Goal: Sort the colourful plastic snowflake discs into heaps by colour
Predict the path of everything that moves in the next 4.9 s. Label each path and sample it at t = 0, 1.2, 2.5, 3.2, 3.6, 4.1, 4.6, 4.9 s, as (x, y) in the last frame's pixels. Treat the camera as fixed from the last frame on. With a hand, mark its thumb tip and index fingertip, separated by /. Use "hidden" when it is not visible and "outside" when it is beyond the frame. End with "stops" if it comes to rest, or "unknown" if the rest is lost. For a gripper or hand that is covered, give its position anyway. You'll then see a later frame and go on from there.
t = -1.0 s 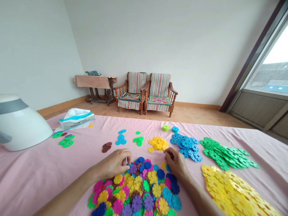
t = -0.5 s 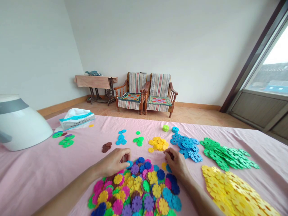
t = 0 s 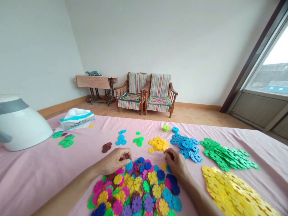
light blue snowflake disc: (129, 165) (127, 166) (118, 143) stops
purple snowflake disc: (135, 170) (135, 170) (135, 170) (129, 170) (130, 170) (128, 166) (130, 167) hidden
left hand: (129, 161)/(130, 163) (131, 161)/(130, 161) (122, 135)/(120, 135) (127, 174)/(132, 169) (128, 169)/(131, 166) (125, 167)/(128, 166) (129, 169)/(130, 166) (137, 161)/(141, 160)

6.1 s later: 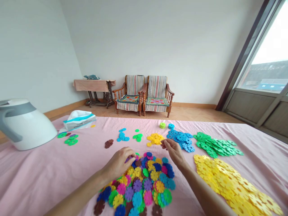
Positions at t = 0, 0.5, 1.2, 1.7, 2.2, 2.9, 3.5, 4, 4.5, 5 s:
yellow snowflake disc: hidden hidden hidden (151, 175) (151, 169) hidden hidden hidden hidden hidden
yellow snowflake disc: hidden hidden hidden hidden hidden (146, 164) (146, 167) (147, 170) (147, 171) (154, 154)
left hand: (135, 157)/(136, 160) (131, 162)/(135, 159) (127, 159)/(130, 160) (128, 159)/(130, 162) stops
right hand: (164, 142)/(160, 145) (150, 160)/(149, 152) (150, 174)/(147, 167) (151, 179)/(150, 172) (151, 167)/(151, 167) (149, 164)/(149, 162) (148, 167)/(149, 163) (152, 172)/(149, 166) (151, 173)/(151, 167) (156, 152)/(157, 152)

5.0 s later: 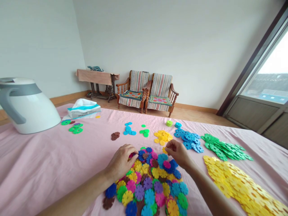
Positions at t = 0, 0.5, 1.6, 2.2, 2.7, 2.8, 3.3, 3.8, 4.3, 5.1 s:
yellow snowflake disc: (166, 150) (163, 143) hidden hidden hidden hidden hidden hidden hidden hidden
yellow snowflake disc: (155, 172) (155, 172) (156, 171) (155, 167) (169, 143) hidden hidden hidden hidden hidden
left hand: (137, 154)/(139, 156) (138, 155)/(140, 156) (137, 155)/(140, 156) (137, 155)/(140, 156) (138, 155)/(140, 156) (137, 155)/(140, 156) (137, 155)/(140, 156) (136, 153)/(140, 154) (143, 157)/(146, 149) (141, 158)/(145, 150)
right hand: (166, 148)/(168, 148) (169, 179)/(161, 170) (159, 175)/(157, 168) (160, 168)/(158, 172) (173, 147)/(172, 149) (173, 149)/(174, 153) (164, 163)/(164, 160) (165, 152)/(160, 150) (155, 160)/(145, 156) (167, 166)/(166, 165)

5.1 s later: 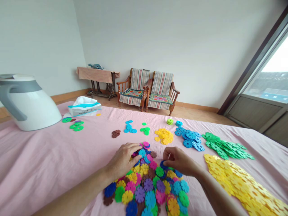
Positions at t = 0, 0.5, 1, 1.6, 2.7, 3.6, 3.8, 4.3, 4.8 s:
dark blue snowflake disc: (164, 164) (180, 157) stops
dark blue snowflake disc: hidden (163, 165) (163, 164) (174, 153) hidden hidden hidden hidden hidden
dark blue snowflake disc: (178, 173) (178, 173) (178, 173) (178, 173) (181, 160) (183, 161) stops
yellow snowflake disc: hidden hidden hidden hidden (178, 175) (179, 171) (173, 142) (172, 139) hidden
right hand: (167, 164)/(167, 163) (181, 153)/(180, 154) (168, 169)/(163, 162) (176, 153)/(176, 154) (185, 160)/(182, 160) (180, 169)/(178, 167) (179, 145)/(178, 145) (186, 162)/(184, 157) (187, 158)/(187, 160)

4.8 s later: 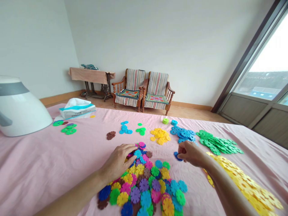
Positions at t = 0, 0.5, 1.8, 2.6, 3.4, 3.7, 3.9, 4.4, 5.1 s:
dark blue snowflake disc: (179, 157) hidden (178, 164) stops
brown snowflake disc: hidden hidden (171, 149) (149, 155) (149, 155) hidden hidden hidden hidden
light blue snowflake disc: hidden hidden (139, 154) (139, 154) (140, 157) (141, 158) (141, 159) (138, 154) (123, 126)
light blue snowflake disc: hidden hidden hidden hidden (151, 159) (145, 161) (145, 159) (144, 153) (125, 129)
left hand: (136, 156)/(141, 149) (136, 156)/(141, 148) (137, 156)/(141, 148) (137, 156)/(143, 150) (136, 157)/(138, 159) (140, 158)/(139, 159) (141, 158)/(140, 157) (139, 156)/(139, 156) (124, 129)/(124, 128)
right hand: (181, 156)/(181, 158) (177, 158)/(185, 158) (171, 149)/(174, 156) (164, 167)/(161, 163) (156, 160)/(156, 159) (148, 163)/(145, 159) (147, 161)/(146, 161) (150, 150)/(150, 154) (158, 150)/(157, 154)

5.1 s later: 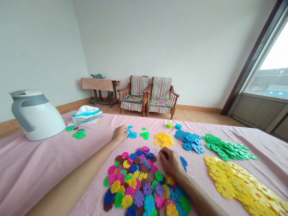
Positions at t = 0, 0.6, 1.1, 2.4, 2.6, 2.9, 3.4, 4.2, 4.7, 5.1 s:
dark blue snowflake disc: (133, 157) (134, 157) (145, 156) (184, 163) (184, 163) hidden hidden hidden hidden hidden
dark blue snowflake disc: hidden hidden hidden (138, 156) (138, 156) (143, 152) (172, 151) (184, 163) (193, 172) (193, 172)
dark blue snowflake disc: hidden hidden hidden (149, 158) (151, 160) (149, 154) (174, 150) hidden hidden hidden
left hand: (129, 133)/(129, 132) (133, 161)/(135, 157) (145, 155)/(143, 153) (138, 159)/(143, 155) (137, 157)/(143, 156) (142, 154)/(146, 149) (142, 149)/(145, 149) (136, 151)/(139, 152) (135, 150)/(136, 151) (141, 152)/(142, 153)
right hand: (162, 154)/(161, 158) (153, 159)/(149, 157) (149, 159)/(147, 156) (155, 160)/(150, 157) (156, 162)/(153, 159) (153, 157)/(151, 154) (174, 153)/(175, 155) (165, 157)/(165, 162) (163, 159)/(163, 164) (163, 159)/(163, 164)

